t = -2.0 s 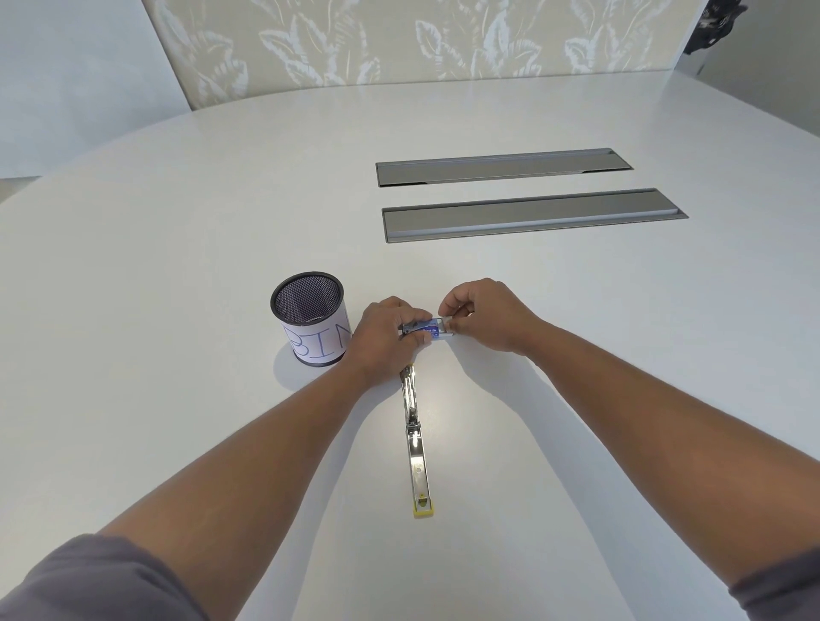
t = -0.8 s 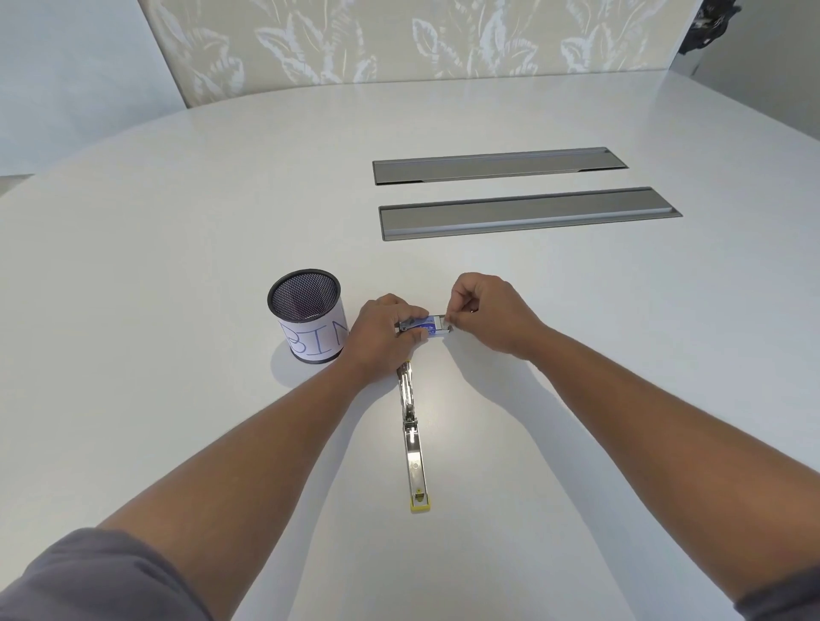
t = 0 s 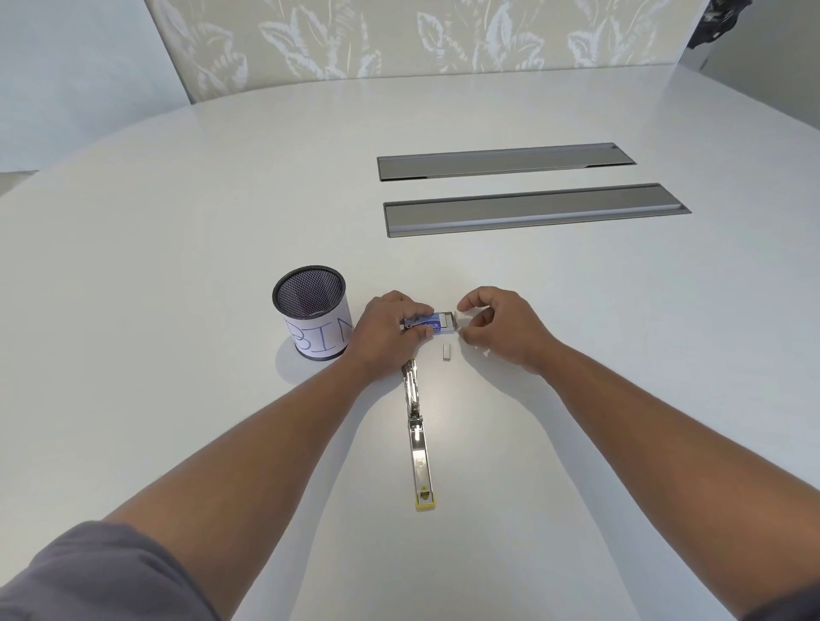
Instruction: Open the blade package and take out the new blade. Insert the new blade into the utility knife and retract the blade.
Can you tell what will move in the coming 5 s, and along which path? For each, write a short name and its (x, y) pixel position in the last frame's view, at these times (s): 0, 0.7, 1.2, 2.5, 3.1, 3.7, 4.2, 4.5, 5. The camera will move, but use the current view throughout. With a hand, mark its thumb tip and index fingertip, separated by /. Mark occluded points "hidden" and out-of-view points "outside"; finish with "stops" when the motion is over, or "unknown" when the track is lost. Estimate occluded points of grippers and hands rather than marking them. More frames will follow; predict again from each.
small silver strip of staples: (447, 351) (447, 351) (447, 351) (447, 351) (447, 357) (447, 364) (414, 356) (402, 356) (409, 367)
left hand: (428, 327)/(432, 308) (428, 329)/(433, 312) (430, 329)/(434, 312) (429, 335)/(422, 318) (400, 346)/(410, 334) (399, 361)/(403, 351) (408, 365)/(407, 361) (404, 364)/(402, 356) (411, 376)/(411, 365)
right hand: (467, 336)/(462, 316) (456, 330)/(449, 324) (447, 332)/(437, 323) (451, 332)/(448, 322) (450, 366)/(445, 354) (439, 375)/(442, 368) (410, 372)/(405, 356) (428, 391)/(423, 372) (421, 414)/(416, 401)

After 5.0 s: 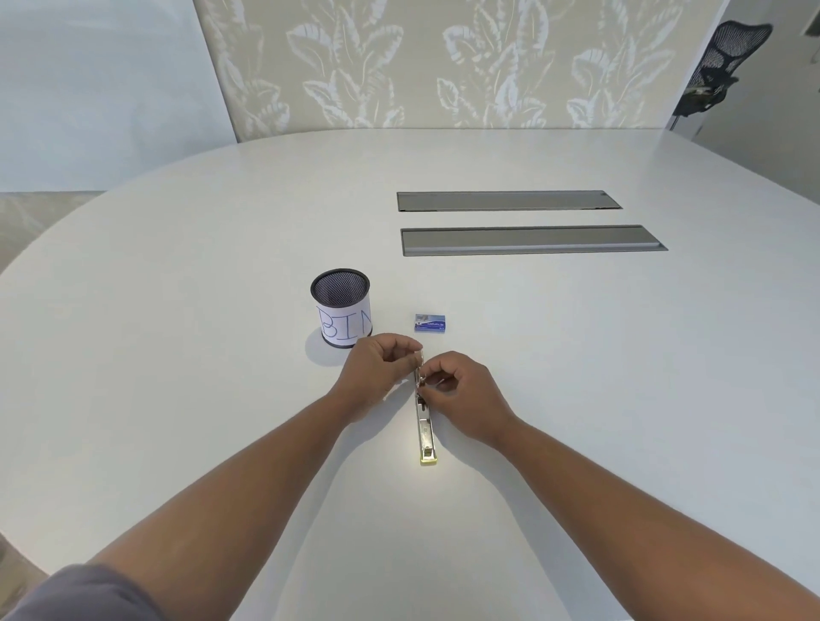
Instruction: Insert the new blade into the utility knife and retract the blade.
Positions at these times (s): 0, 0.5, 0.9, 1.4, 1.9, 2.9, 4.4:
right hand: (426, 391)/(422, 379) (427, 392)/(424, 380) (429, 390)/(425, 379) (430, 390)/(425, 378) (430, 390)/(426, 380) (429, 390)/(426, 382) (413, 375)/(421, 383)

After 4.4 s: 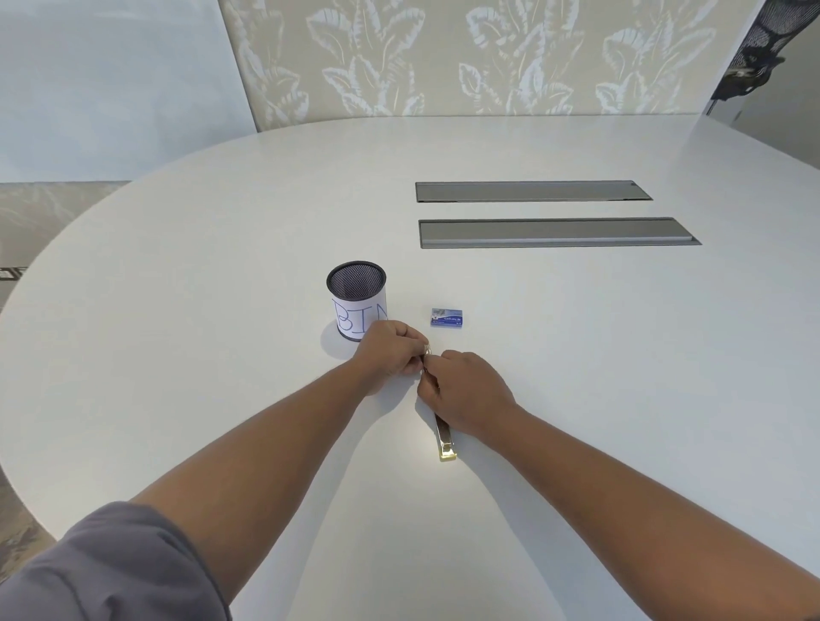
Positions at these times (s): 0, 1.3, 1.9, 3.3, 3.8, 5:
metal stapler with yellow tips: (441, 423) (444, 363) (441, 365) (457, 372) (447, 371) (454, 375)
left hand: (418, 353)/(422, 353) (435, 338)/(433, 340) (439, 348)/(440, 335) (462, 374)/(466, 379) (453, 369)/(455, 363) (463, 369)/(466, 365)
right hand: (428, 371)/(436, 379) (444, 377)/(440, 328) (471, 351)/(472, 345) (444, 335)/(441, 349) (434, 334)/(412, 346) (447, 343)/(443, 352)

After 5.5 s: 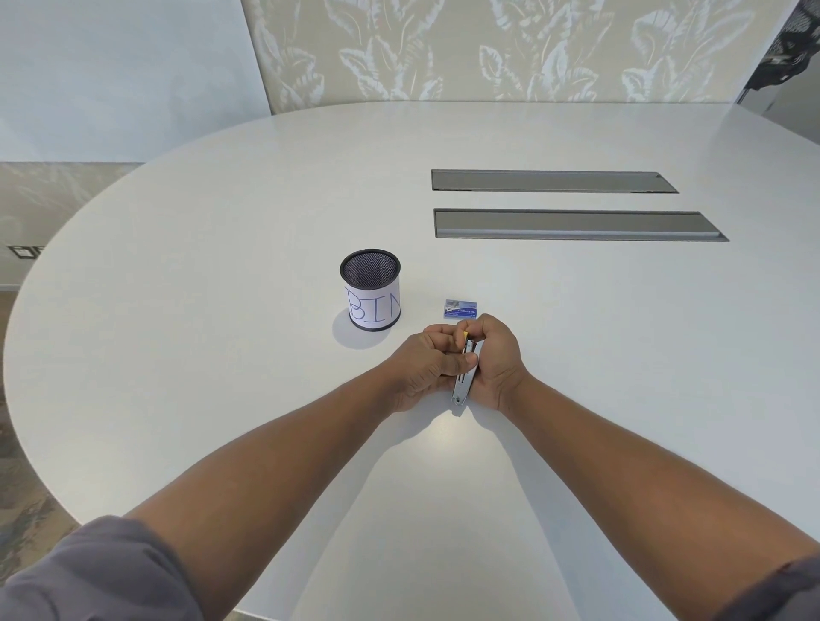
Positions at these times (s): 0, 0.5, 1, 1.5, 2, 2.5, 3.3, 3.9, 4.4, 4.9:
metal stapler with yellow tips: (466, 369) (466, 370) (465, 368) (450, 337) (460, 350) (457, 353) (451, 354) (452, 345) (452, 354) (452, 356)
left hand: (478, 363)/(480, 358) (476, 364)/(480, 359) (476, 363)/(482, 354) (460, 349)/(446, 346) (436, 370)/(441, 328) (435, 367)/(440, 337) (428, 360)/(444, 332) (441, 377)/(435, 324) (436, 371)/(431, 338) (435, 371)/(434, 341)
right hand: (463, 338)/(459, 345) (464, 338)/(463, 346) (461, 329)/(453, 342) (460, 365)/(450, 319) (475, 364)/(463, 338) (476, 365)/(461, 343) (454, 362)/(453, 362) (453, 357)/(448, 341) (469, 362)/(459, 339) (465, 365)/(457, 353)

